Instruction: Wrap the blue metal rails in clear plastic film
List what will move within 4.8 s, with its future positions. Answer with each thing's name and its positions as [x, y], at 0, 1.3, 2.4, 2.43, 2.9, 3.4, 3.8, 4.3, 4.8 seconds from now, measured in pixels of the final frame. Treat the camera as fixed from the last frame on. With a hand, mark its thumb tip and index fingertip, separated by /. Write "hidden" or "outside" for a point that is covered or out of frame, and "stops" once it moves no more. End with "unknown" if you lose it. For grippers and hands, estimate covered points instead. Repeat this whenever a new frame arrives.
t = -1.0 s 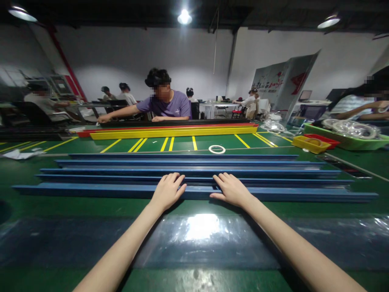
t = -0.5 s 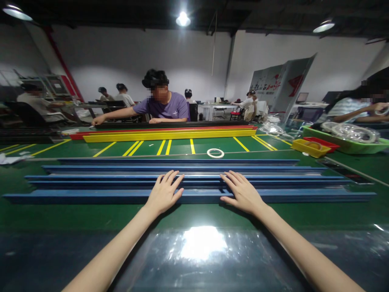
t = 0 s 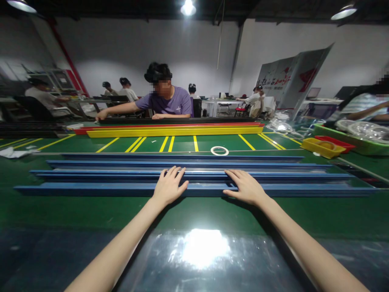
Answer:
blue metal rail: [202, 159] [202, 159] [202, 159] [202, 159] [199, 157] [200, 158] [198, 154] [222, 158] [248, 191]
left hand: [187, 181]/[186, 169] [191, 162]/[188, 154] [194, 158]/[190, 152] [194, 158]/[190, 152] [197, 161]/[190, 152] [195, 164]/[190, 152] [194, 161]/[191, 146] [214, 167]/[211, 146] [242, 209]/[233, 177]
right hand: [224, 192]/[225, 171] [213, 160]/[214, 152] [205, 161]/[206, 158] [205, 162]/[206, 158] [205, 161]/[206, 155] [203, 163]/[207, 153] [207, 159]/[211, 146] [233, 166]/[239, 147] [263, 202]/[265, 176]

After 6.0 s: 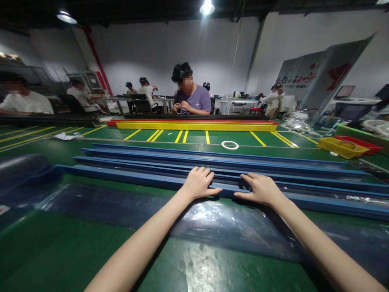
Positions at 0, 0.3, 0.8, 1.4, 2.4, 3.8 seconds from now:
blue metal rail: [230, 186] [226, 185] [216, 180] [191, 179] [137, 170] [145, 165]
left hand: [221, 191]/[213, 177] [217, 181]/[208, 177] [205, 172]/[201, 171] [164, 168]/[166, 166] [182, 170]/[184, 168] [203, 204]/[193, 203]
right hand: [235, 193]/[240, 179] [234, 191]/[239, 177] [225, 187]/[232, 174] [251, 183]/[254, 181] [243, 178]/[248, 181] [246, 196]/[249, 198]

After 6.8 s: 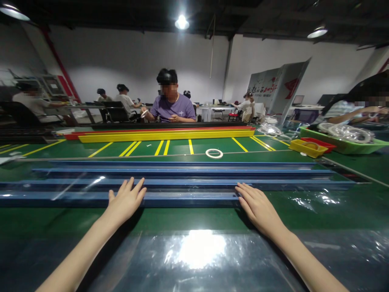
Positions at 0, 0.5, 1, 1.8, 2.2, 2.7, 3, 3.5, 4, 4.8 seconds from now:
blue metal rail: [106, 199] [106, 200] [105, 198] [106, 198] [113, 194] [117, 195] [116, 195] [119, 196] stops
clear plastic film sheet: [191, 195] [192, 195] [193, 195] [194, 195] [195, 195] [195, 193] [196, 193] stops
left hand: [144, 189]/[143, 179] [138, 187]/[138, 179] [181, 214]/[188, 195] [211, 216]/[216, 198] [227, 221]/[235, 204] [227, 219]/[232, 202] [222, 213]/[225, 197] [226, 219]/[231, 201] [221, 213]/[225, 197] [222, 214]/[227, 197]
right hand: [240, 200]/[234, 189] [248, 195]/[245, 194] [235, 207]/[228, 194] [238, 204]/[229, 197] [259, 201]/[255, 202] [247, 217]/[237, 201] [255, 205]/[249, 199] [254, 205]/[248, 201] [259, 203]/[253, 201] [251, 210]/[245, 202]

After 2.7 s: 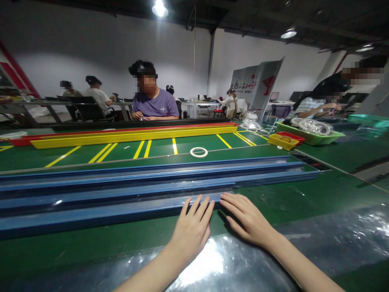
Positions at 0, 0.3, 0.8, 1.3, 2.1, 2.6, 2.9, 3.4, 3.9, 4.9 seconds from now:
blue metal rail: [73, 218] [71, 219] [75, 219] [76, 217] [76, 218] [75, 218] [77, 217] [77, 218] [76, 218] [81, 217]
clear plastic film sheet: [176, 200] [178, 199] [180, 198] [180, 197] [179, 197] [180, 195] [180, 195] [180, 195] [180, 194] [186, 196]
left hand: [211, 224]/[216, 205] [206, 218]/[209, 200] [210, 223]/[215, 204] [204, 217]/[208, 200] [206, 218]/[211, 200] [206, 219]/[210, 201] [208, 221]/[213, 203] [208, 221]/[213, 202] [205, 218]/[208, 200] [193, 206]/[193, 200]
right hand: [230, 219]/[220, 204] [238, 205]/[232, 199] [237, 206]/[231, 202] [241, 203]/[236, 201] [234, 211]/[228, 203] [234, 208]/[229, 200] [234, 212]/[227, 201] [233, 213]/[226, 203] [237, 206]/[231, 198] [240, 204]/[232, 194]

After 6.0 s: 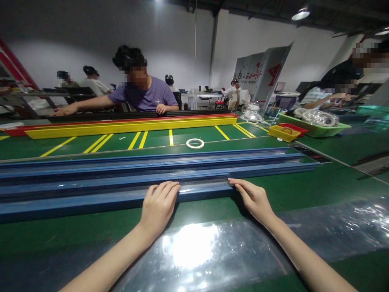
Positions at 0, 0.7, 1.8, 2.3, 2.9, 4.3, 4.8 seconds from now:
left hand: [175, 192]/[182, 188] [177, 193]/[183, 190] [181, 195]/[183, 192] stops
right hand: [238, 186]/[230, 184] [236, 188]/[229, 185] [233, 189]/[226, 186] [232, 191]/[226, 186] stops

